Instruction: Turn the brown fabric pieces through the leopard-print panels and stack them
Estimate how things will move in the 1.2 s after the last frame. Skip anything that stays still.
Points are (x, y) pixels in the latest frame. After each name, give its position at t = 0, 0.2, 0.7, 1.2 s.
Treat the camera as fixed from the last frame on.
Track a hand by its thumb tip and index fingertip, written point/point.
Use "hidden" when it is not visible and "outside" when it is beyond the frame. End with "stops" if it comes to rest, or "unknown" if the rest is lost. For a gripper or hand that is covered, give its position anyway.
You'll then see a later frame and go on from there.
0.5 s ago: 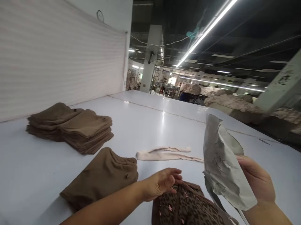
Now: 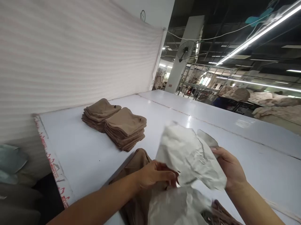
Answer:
crumpled torn white paper: (186, 172) (167, 161) (166, 170) (165, 172)
left hand: (172, 173)/(179, 176) (135, 156)/(159, 156) (132, 197)/(142, 160) (152, 224)/(165, 189)

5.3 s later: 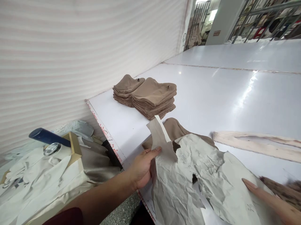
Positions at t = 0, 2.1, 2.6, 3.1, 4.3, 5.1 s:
crumpled torn white paper: (200, 178) (167, 90) (170, 93) (172, 95) (169, 101) (171, 106)
small bunch of brown fabric pieces: (154, 91) (144, 82) (155, 69) (142, 80) (152, 85) (155, 87)
left hand: (162, 147)/(165, 149) (150, 69)/(149, 72) (146, 68)/(145, 72) (150, 70)/(148, 72) (156, 85)/(160, 87) (156, 97)/(160, 96)

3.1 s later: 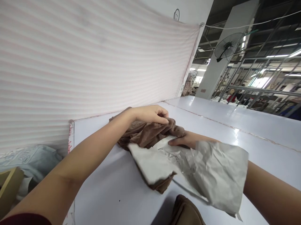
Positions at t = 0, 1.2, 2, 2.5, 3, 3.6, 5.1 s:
crumpled torn white paper: (193, 166) (186, 170) (192, 187) (192, 194) (185, 191) (185, 192) (184, 186)
small bunch of brown fabric pieces: (153, 131) (161, 135) (164, 139) (164, 140) (164, 141) (164, 141) (162, 138)
left hand: (168, 124)/(164, 125) (168, 139)/(172, 141) (167, 157)/(170, 155) (173, 160)/(172, 154) (171, 177)/(177, 159) (170, 172)/(177, 160) (176, 152)/(175, 152)
right hand: (166, 137)/(162, 133) (196, 171)/(190, 168) (199, 191)/(194, 187) (201, 190)/(197, 191) (194, 194)/(192, 195) (192, 189)/(188, 189) (192, 183)/(189, 182)

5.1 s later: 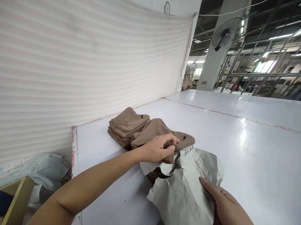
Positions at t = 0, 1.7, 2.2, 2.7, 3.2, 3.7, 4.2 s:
crumpled torn white paper: (186, 181) (171, 186) (166, 167) stops
left hand: (175, 148)/(174, 147) (170, 163)/(179, 154) outside unknown
right hand: (194, 177)/(192, 177) (177, 162)/(177, 161) unknown

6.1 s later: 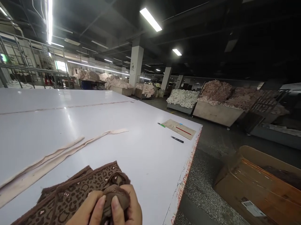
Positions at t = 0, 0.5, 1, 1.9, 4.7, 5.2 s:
leopard-print and brown fabric piece: (114, 199) (126, 197) (118, 199) (104, 210) (112, 211) (102, 212)
right hand: (115, 197)/(114, 190) (133, 174)/(127, 180) (124, 177)/(123, 182) (115, 202)/(113, 189) (119, 183)/(121, 191) unknown

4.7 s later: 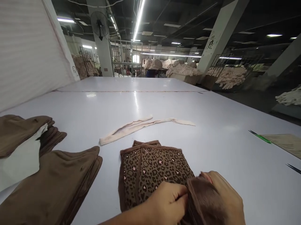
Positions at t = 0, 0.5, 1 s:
leopard-print and brown fabric piece: (200, 200) (188, 192) (175, 185)
left hand: (191, 191)/(181, 205) (178, 169)/(175, 178) (166, 158)/(162, 170)

